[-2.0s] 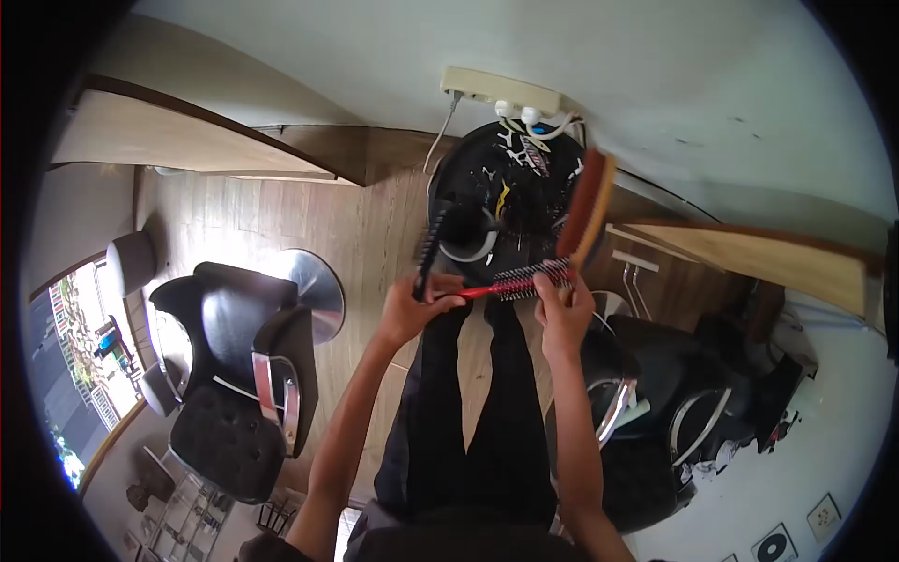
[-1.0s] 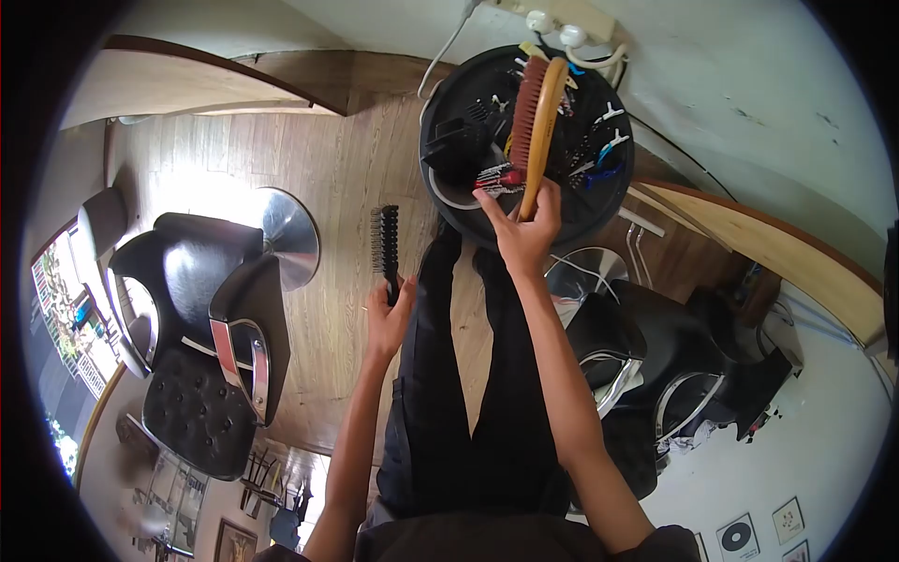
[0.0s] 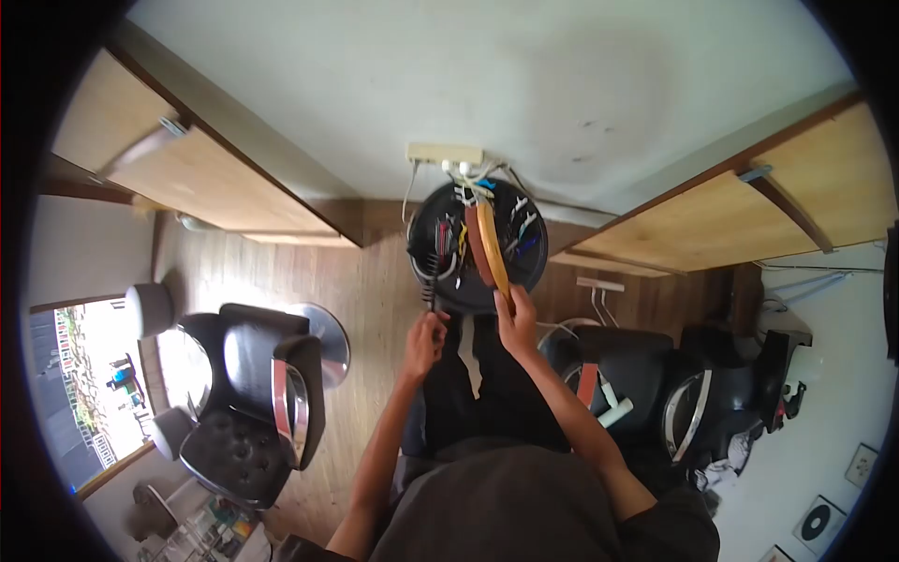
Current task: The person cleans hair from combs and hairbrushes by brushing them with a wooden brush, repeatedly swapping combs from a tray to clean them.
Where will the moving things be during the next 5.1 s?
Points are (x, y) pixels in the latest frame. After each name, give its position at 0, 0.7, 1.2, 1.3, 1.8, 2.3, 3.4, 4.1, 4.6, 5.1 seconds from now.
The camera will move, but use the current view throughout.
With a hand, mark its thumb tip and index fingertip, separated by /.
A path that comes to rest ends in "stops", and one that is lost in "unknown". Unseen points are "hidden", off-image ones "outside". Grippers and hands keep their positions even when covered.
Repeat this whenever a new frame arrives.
wooden brush: (486, 244) (543, 273) (541, 258) (535, 247) (540, 259) (548, 220) (547, 232) (558, 203) (543, 230) (558, 208)
black vent hairbrush: (431, 278) (507, 274) (509, 275) (509, 275) (517, 267) (533, 262) (529, 260) (535, 260) (525, 255) (537, 258)
left hand: (429, 315)/(443, 321) (514, 297)/(519, 296) (526, 301)/(520, 295) (527, 302)/(522, 296) (514, 283)/(523, 285) (533, 287)/(534, 283) (530, 282)/(536, 282) (524, 294)/(531, 295) (524, 273)/(532, 273) (528, 293)/(535, 294)
right hand: (500, 294)/(502, 285) (565, 333)/(572, 306) (563, 314)/(569, 286) (558, 304)/(565, 275) (568, 312)/(569, 286) (563, 281)/(571, 251) (562, 291)/(571, 262) (567, 261)/(575, 231) (559, 291)/(567, 262) (570, 267)/(579, 235)

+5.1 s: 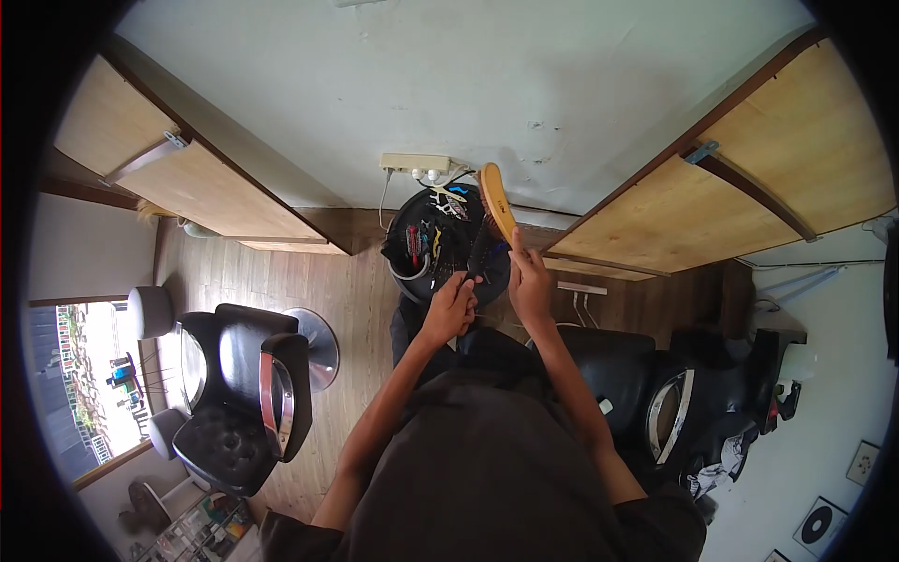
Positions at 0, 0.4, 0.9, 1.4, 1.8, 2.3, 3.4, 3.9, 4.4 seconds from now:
wooden brush: (497, 204) (495, 206) (508, 239) (501, 245) (483, 231) (479, 258) (462, 258) (459, 222) (475, 243)
black vent hairbrush: (479, 250) (486, 259) (483, 258) (469, 257) (468, 258) (457, 259) (444, 263) (471, 265) (462, 259)
left hand: (470, 282)/(479, 284) (470, 287)/(477, 290) (469, 283)/(482, 286) (459, 280)/(470, 281) (461, 279)/(467, 276) (455, 277)/(464, 276) (444, 277)/(454, 278) (465, 287)/(469, 285) (458, 274)/(467, 276)
right hand: (513, 258)/(517, 227) (520, 257)/(522, 229) (527, 290)/(530, 263) (524, 298)/(526, 272) (509, 284)/(509, 257) (510, 310)/(508, 283) (500, 305)/(492, 280) (492, 276)/(489, 246) (510, 294)/(506, 266)

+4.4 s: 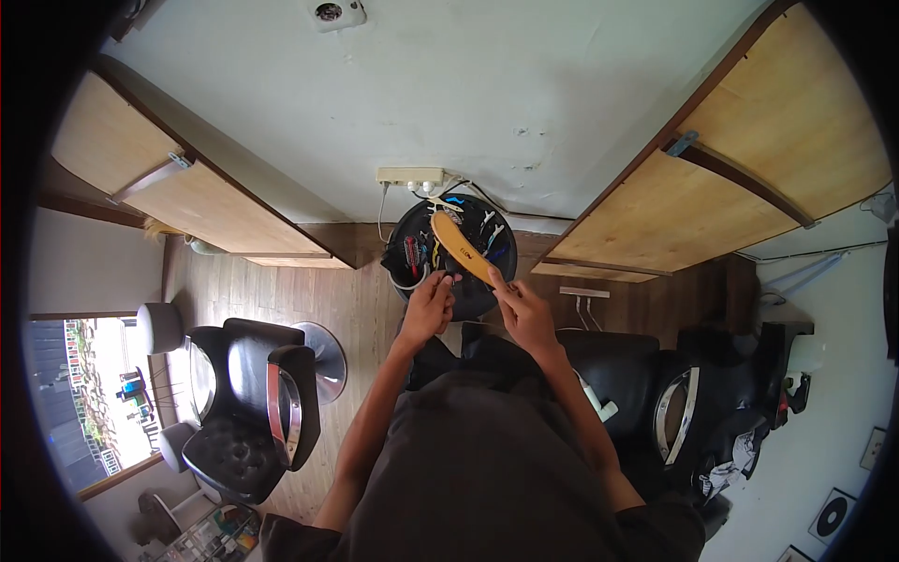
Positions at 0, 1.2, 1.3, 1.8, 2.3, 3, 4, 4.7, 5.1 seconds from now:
wooden brush: (462, 249) (472, 230) (473, 224) (478, 246) (493, 219) (488, 232) (483, 228) (475, 248) (488, 228)
black vent hairbrush: (452, 264) (464, 261) (466, 262) (444, 258) (472, 264) (464, 260) (468, 267) (453, 265) (475, 278)
left hand: (448, 279)/(458, 281) (456, 282)/(467, 284) (457, 284)/(468, 287) (439, 278)/(452, 280) (462, 296)/(472, 298) (458, 290)/(468, 290) (460, 296)/(470, 298) (445, 289)/(456, 289) (466, 304)/(475, 304)
right hand: (500, 296)/(492, 269) (500, 279)/(498, 252) (498, 276)/(498, 249) (507, 294)/(506, 268) (509, 273)/(513, 246) (508, 284)/(510, 257) (504, 280)/(506, 253) (502, 300)/(497, 272) (506, 285)/(507, 253)

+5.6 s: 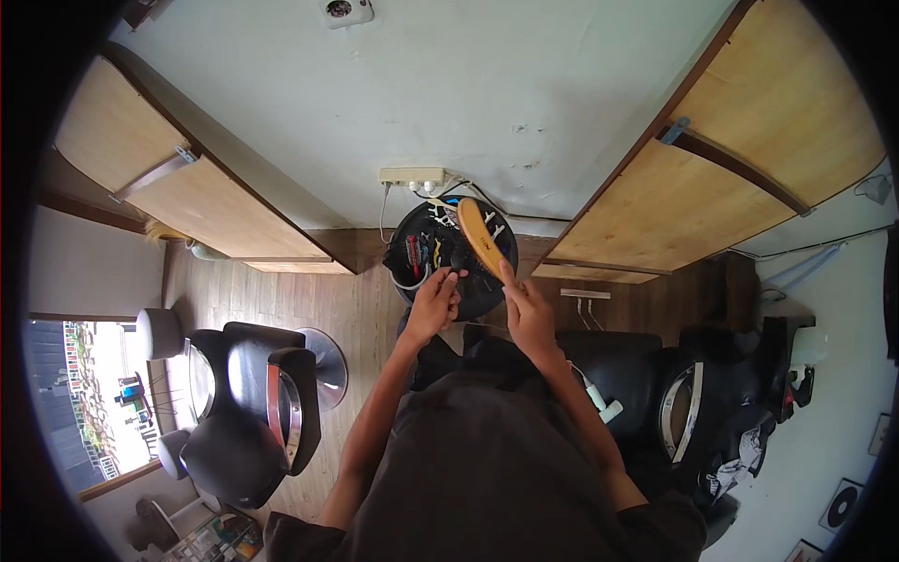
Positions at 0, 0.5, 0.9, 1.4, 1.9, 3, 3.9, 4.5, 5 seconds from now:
wooden brush: (482, 239) (483, 224) (489, 214) (467, 231) (479, 215) (490, 212) (489, 210) (472, 239) (506, 210)
black vent hairbrush: (459, 254) (470, 264) (477, 266) (465, 269) (474, 270) (478, 263) (480, 264) (464, 264) (472, 257)
left hand: (454, 275)/(465, 277) (466, 285)/(474, 286) (464, 289)/(473, 291) (461, 289)/(469, 290) (462, 294)/(471, 295) (468, 287)/(474, 285) (470, 290)/(475, 288) (459, 280)/(468, 279) (459, 286)/(472, 285)
right hand: (508, 292)/(506, 262) (504, 282)/(504, 250) (508, 271)/(509, 239) (493, 284)/(489, 254) (502, 273)/(499, 242) (512, 271)/(510, 239) (515, 265)/(512, 234) (508, 290)/(501, 261) (525, 267)/(524, 236)

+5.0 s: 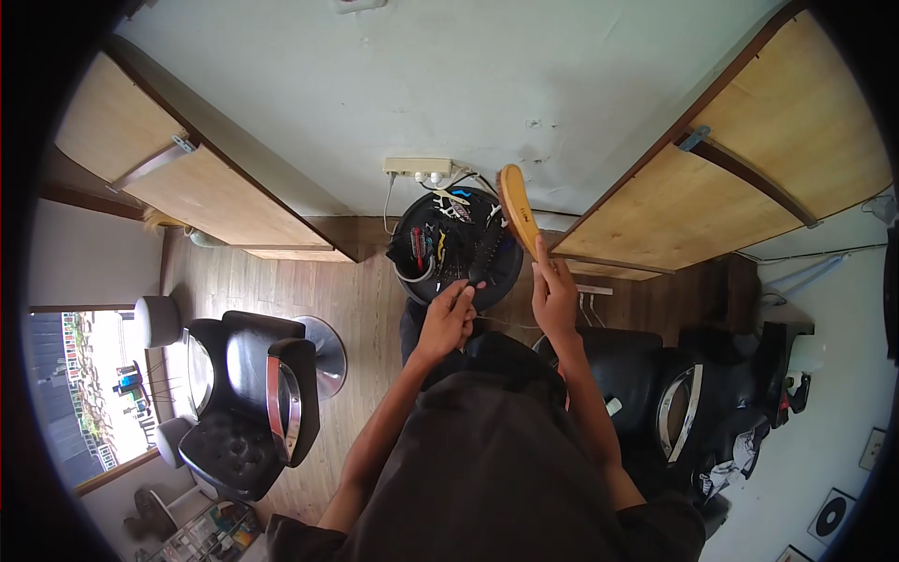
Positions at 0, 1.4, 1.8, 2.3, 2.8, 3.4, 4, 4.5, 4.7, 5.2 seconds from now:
wooden brush: (520, 211) (512, 237) (504, 236) (497, 235) (488, 236) (474, 218) (433, 211) (409, 179) (399, 193) (389, 209)
black vent hairbrush: (483, 257) (487, 261) (482, 258) (480, 260) (472, 257) (462, 255) (421, 227) (406, 226) (389, 225) (368, 233)
left hand: (470, 287)/(482, 286) (476, 289)/(489, 287) (472, 282)/(484, 281) (470, 281)/(482, 281) (463, 276)/(474, 276) (453, 279)/(461, 279) (414, 241)/(423, 242) (395, 247)/(403, 245) (377, 244)/(389, 245) (359, 252)/(374, 256)
right hand: (537, 270)/(538, 239) (528, 292)/(533, 263) (521, 293)/(525, 264) (520, 294)/(522, 264) (512, 294)/(513, 264) (494, 274)/(495, 241) (454, 269)/(455, 235) (427, 237)/(425, 203) (417, 250)/(415, 215) (404, 265)/(399, 230)

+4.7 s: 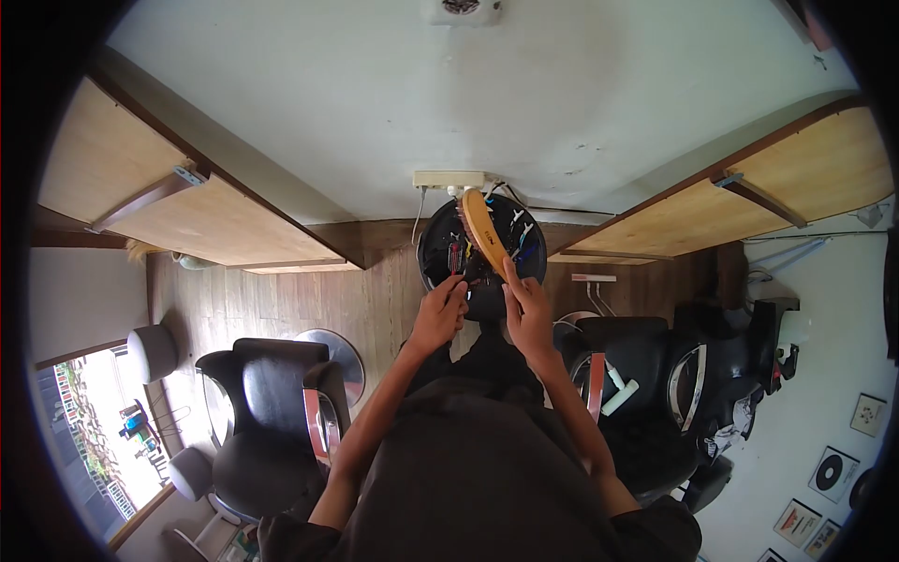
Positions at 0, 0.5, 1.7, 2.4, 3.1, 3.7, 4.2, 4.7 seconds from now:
wooden brush: (485, 233) (470, 247) (517, 311) (517, 311) (541, 317) (543, 322) (543, 315) (535, 290)
black vent hairbrush: (475, 266) (450, 273) (419, 288) (427, 277) stops
black comb: hidden hidden hidden hidden hidden (488, 252) (491, 280) (504, 303)
left hand: (464, 285)/(469, 282) (441, 294)/(453, 294) (436, 291)/(429, 291) (442, 278)/(422, 277) (502, 251)/(494, 253) (493, 257)/(485, 257) (497, 294)/(496, 297) (506, 326)/(506, 325)
right hand: (507, 290)/(509, 258) (491, 303)/(490, 271) (535, 345)/(534, 325) (523, 337)/(525, 322) (539, 342)/(546, 330) (542, 347)/(549, 334) (531, 338)/(535, 332) (512, 315)/(521, 314)

